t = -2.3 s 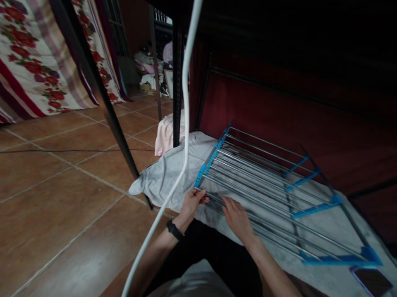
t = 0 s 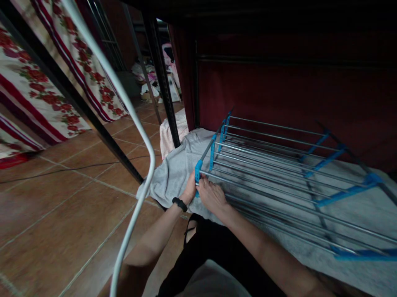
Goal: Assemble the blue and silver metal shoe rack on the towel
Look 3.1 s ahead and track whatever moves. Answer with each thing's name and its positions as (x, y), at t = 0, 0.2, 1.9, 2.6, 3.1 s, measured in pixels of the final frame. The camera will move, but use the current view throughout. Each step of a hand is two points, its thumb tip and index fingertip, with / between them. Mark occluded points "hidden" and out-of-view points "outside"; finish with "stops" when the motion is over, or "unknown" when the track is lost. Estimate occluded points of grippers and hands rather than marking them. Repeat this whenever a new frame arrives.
left hand: (197, 168)/(199, 176) (197, 169)/(201, 178) (191, 161)/(203, 174) (204, 176)/(201, 174) (203, 175)/(200, 174)

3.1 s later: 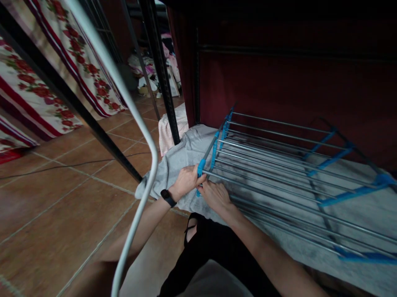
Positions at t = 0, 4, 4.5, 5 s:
left hand: (206, 175)/(202, 173) (201, 173)/(201, 174) (198, 170)/(201, 175) (201, 175)/(202, 176)

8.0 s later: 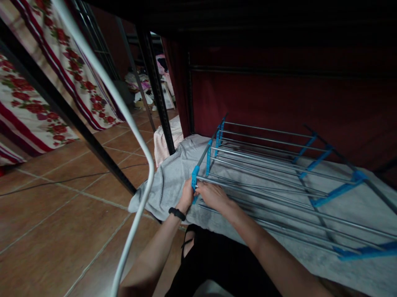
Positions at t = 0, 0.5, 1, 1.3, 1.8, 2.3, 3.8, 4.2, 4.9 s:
right hand: (198, 192)/(195, 190) (196, 190)/(198, 187) (202, 189)/(197, 184) (198, 190)/(198, 185) (199, 189)/(198, 184) (205, 203)/(200, 196) (237, 211)/(234, 208) stops

